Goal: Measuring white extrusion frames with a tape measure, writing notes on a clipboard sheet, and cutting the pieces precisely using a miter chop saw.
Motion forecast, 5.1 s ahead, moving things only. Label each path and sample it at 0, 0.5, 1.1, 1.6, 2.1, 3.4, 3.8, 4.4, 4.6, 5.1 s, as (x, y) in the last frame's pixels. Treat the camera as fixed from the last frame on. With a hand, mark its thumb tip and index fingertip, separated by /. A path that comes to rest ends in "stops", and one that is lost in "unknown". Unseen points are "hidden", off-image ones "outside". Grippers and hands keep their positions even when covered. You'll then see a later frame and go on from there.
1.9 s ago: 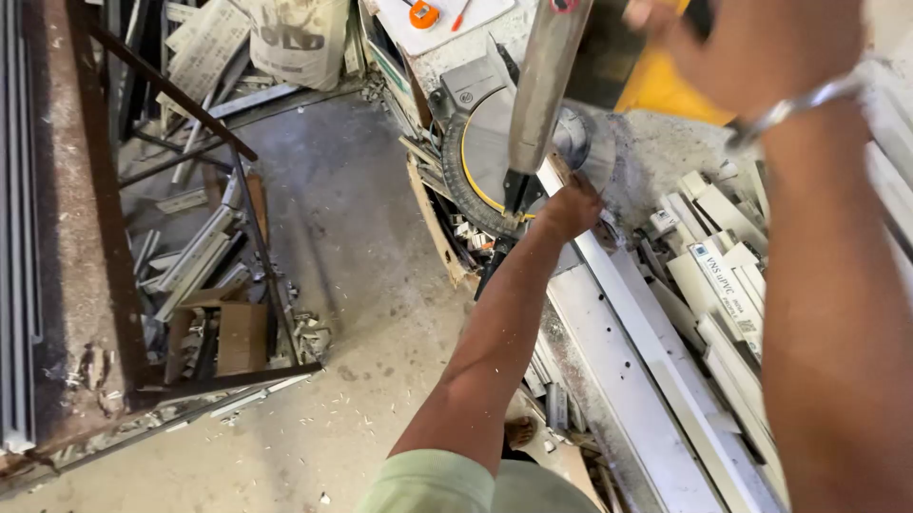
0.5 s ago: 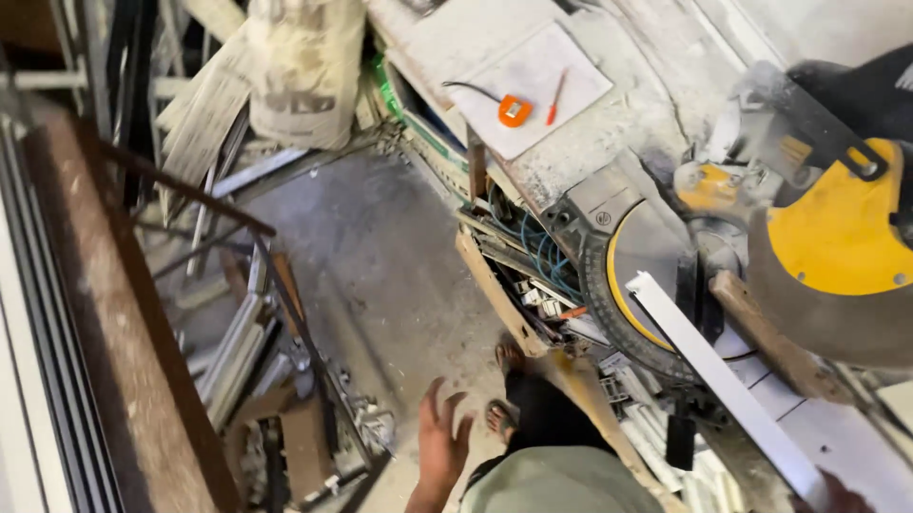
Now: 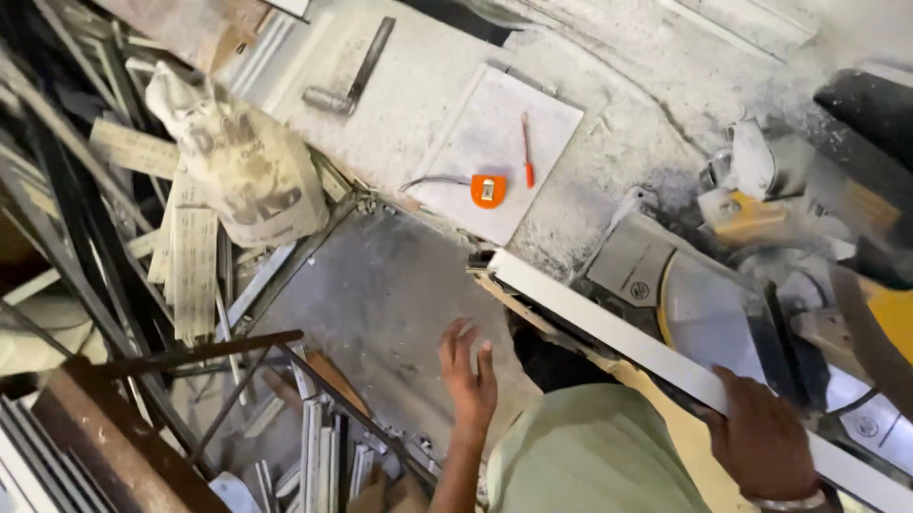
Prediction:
long white extrusion profile: (692, 379) (602, 338) (511, 312) (508, 296) stops
orange tape measure: (488, 190) (498, 218) (331, 218) (354, 151) (411, 174) hidden hidden (480, 264) (461, 254) (446, 256)
pen with orange cap: (526, 151) (526, 151) (526, 151) (573, 169) (681, 261) hidden hidden (528, 259) (514, 252) (459, 218)
left hand: (486, 341)/(477, 327) (523, 247)/(525, 212) (333, 232)/(353, 240) (343, 134)/(373, 166) (398, 170)/(416, 194) unknown
right hand: (703, 404)/(724, 365) (639, 370)/(656, 324) (418, 235)/(440, 196) (570, 201)/(588, 207) (660, 297)/(649, 288) unknown

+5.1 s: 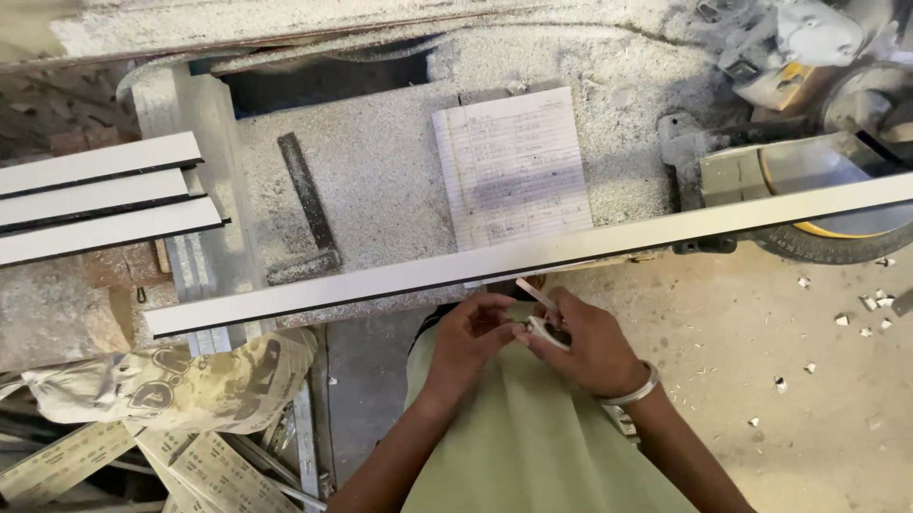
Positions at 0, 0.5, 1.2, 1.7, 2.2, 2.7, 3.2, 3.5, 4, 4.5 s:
orange tape measure: (545, 333) (637, 291) (530, 337) (575, 351) (556, 363) (571, 389) (602, 359) (620, 341) stops
pen with orange cap: (539, 296) (613, 269) (493, 323) (472, 300) (526, 329) (576, 370) (594, 345) (597, 323) (593, 323) (576, 327)
left hand: (511, 323)/(507, 300) (268, 345)/(254, 340) (489, 314)/(493, 307) (477, 342)/(465, 306) (499, 345)/(515, 337) (553, 369)/(554, 357) (575, 353)/(573, 339) (538, 335)/(539, 326) (539, 324)/(546, 315) (539, 330)/(545, 319)
right hand: (529, 334)/(550, 307) (611, 297)/(646, 292) (523, 341)/(545, 326) (562, 346)/(563, 343) (559, 345)/(581, 320) (566, 361)/(555, 364) (594, 343)/(594, 341) (622, 317)/(615, 322) (628, 319)/(614, 323) (618, 319)/(606, 324)

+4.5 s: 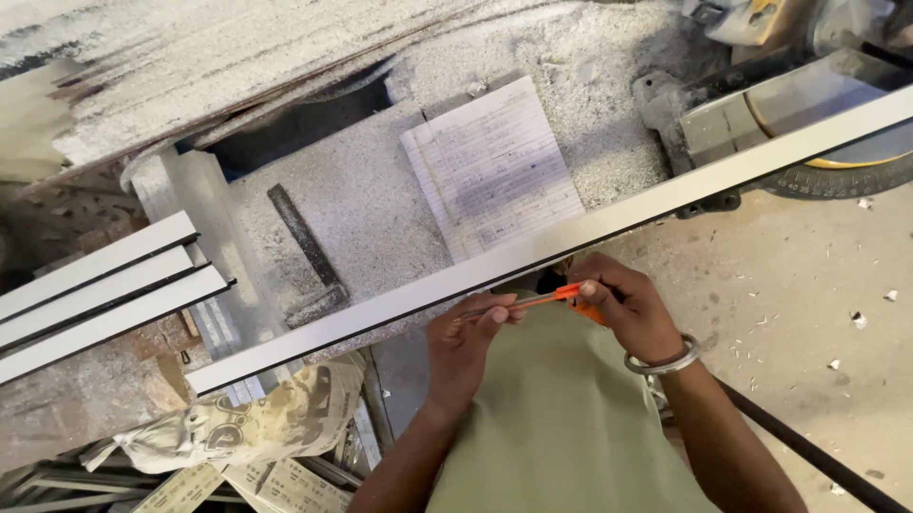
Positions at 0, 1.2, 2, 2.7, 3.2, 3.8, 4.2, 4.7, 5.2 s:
long white extrusion profile: (556, 239) (556, 239) (554, 205) (553, 174) (549, 174) (558, 227) (576, 220) (574, 215) (534, 240)
orange tape measure: (588, 309) (624, 232) (614, 193) (642, 140) (626, 139) (538, 216) (692, 173) (898, 83) (879, 109)
pen with orange cap: (522, 304) (258, 409) (449, 263) (439, 251) (436, 247) (405, 299) (367, 290) (359, 281) (558, 212)
left hand: (502, 313)/(508, 301) (271, 365)/(257, 368) (454, 281)/(441, 264) (428, 253)/(419, 235) (425, 250)/(417, 233) (400, 283)/(389, 269) (380, 282)/(368, 271) (370, 266)/(360, 253) (562, 206)/(566, 187)
right hand: (582, 285)/(576, 293) (628, 250)/(601, 238) (640, 202)/(589, 193) (639, 150)/(625, 142) (617, 157)/(615, 142) (530, 225)/(525, 211) (687, 179)/(688, 171) (892, 91)/(891, 73) (874, 115)/(878, 97)

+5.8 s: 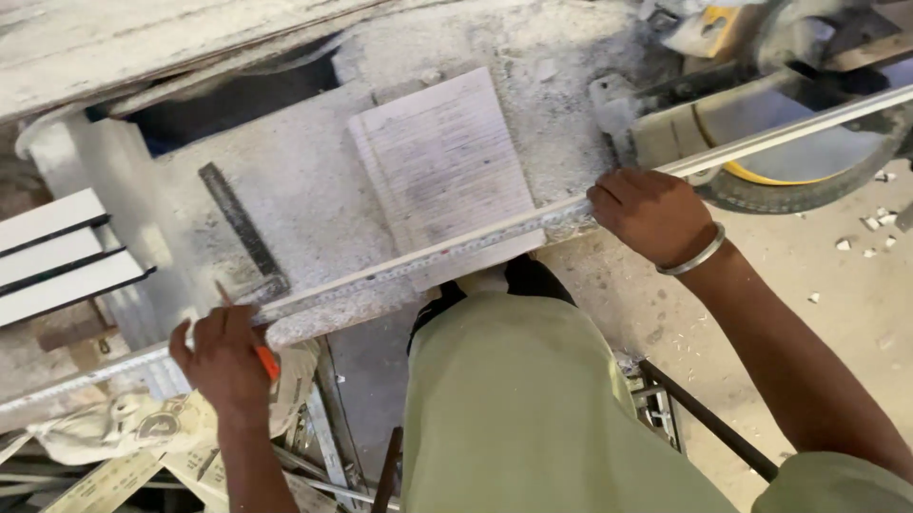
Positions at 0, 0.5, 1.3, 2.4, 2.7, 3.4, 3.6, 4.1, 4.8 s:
long white extrusion profile: (456, 242) (427, 256) (477, 222) (479, 212) (478, 212) (481, 199) (482, 194) (486, 189) (487, 188)
orange tape measure: (606, 204) (578, 210) (596, 183) (594, 172) (589, 173) (587, 161) (587, 155) (595, 149) (594, 148)
pen with orange cap: (253, 338) (202, 352) (452, 250) (387, 265) (387, 264) (530, 245) (540, 241) (533, 241) (539, 237)
left hand: (256, 319)/(253, 313) (212, 342)/(205, 338) (450, 238)/(446, 234) (393, 256)/(387, 247) (392, 256)/(387, 245) (542, 218)/(529, 202) (545, 206)/(544, 195) (540, 195)/(537, 188) (541, 191)/(536, 190)
right hand: (606, 209)/(602, 198) (571, 215)/(576, 209) (594, 192)/(597, 183) (581, 181)/(585, 163) (579, 176)/(591, 171) (579, 161)/(592, 158) (581, 158)/(593, 153) (584, 156)/(595, 147) (585, 152)/(594, 146)

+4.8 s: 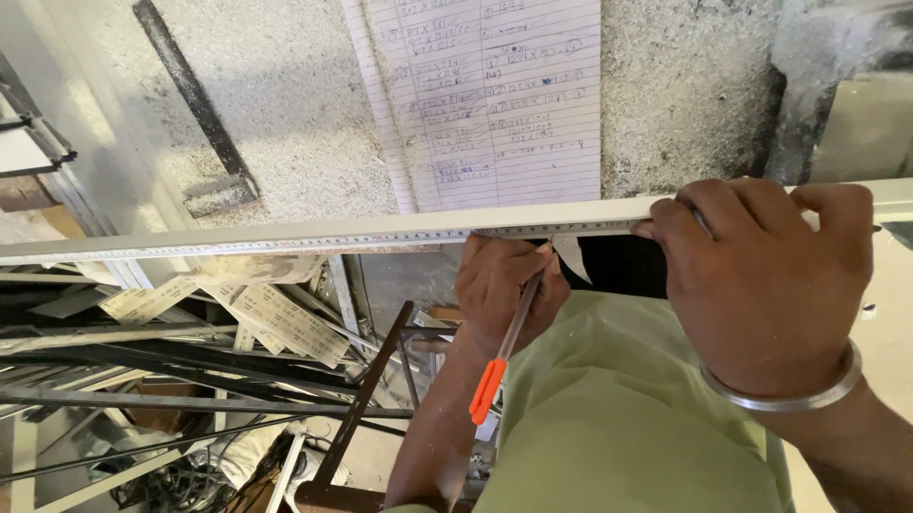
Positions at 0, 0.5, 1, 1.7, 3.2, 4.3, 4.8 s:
long white extrusion profile: (464, 224) (465, 220) (465, 220) (466, 224) (458, 240) (393, 265) (393, 265)
orange tape measure: (673, 224) (672, 219) (670, 217) (669, 222) (687, 247) (510, 401) (458, 257)
pen with orange cap: (511, 336) (508, 337) (511, 334) (504, 338) (391, 389) (310, 488) (237, 474)
left hand: (552, 252)/(541, 256) (552, 247)/(538, 253) (548, 243)/(538, 250) (544, 245)/(533, 255) (444, 306)/(441, 291) (339, 445)/(378, 397) (302, 408)/(327, 374)
right hand: (655, 220)/(674, 223) (653, 213)/(668, 217) (655, 210)/(670, 215) (667, 210)/(666, 213) (656, 242)/(670, 249) (511, 395)/(519, 353) (467, 336)/(520, 290)

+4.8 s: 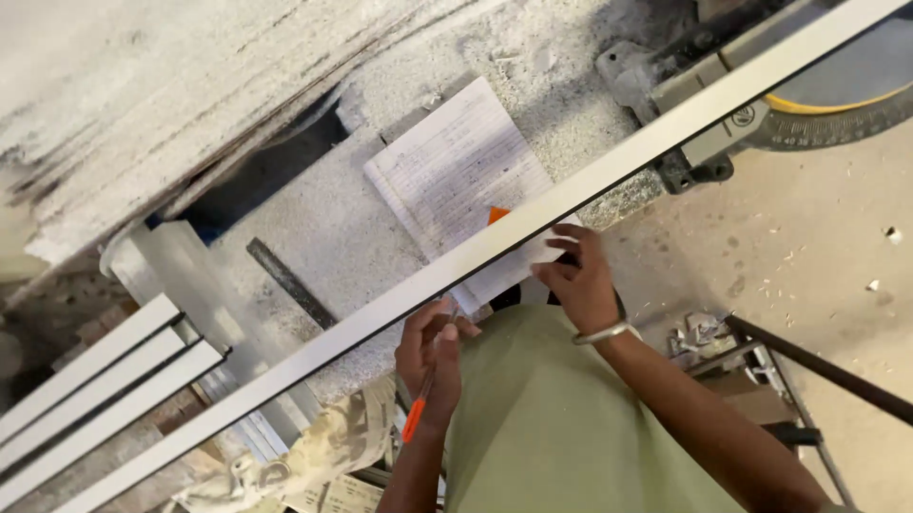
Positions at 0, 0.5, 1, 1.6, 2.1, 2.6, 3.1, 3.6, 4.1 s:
long white extrusion profile: (478, 251) (522, 248) (533, 236) (534, 237) stops
pen with orange cap: (422, 395) (453, 281) (483, 268) stops
left hand: (448, 324)/(454, 308) (509, 255)/(507, 245) (532, 239)/(528, 233) stops
right hand: (535, 266)/(555, 223) (548, 248)/(544, 208) (550, 240)/(546, 206) (555, 236)/(550, 203) (555, 238)/(549, 205) stops

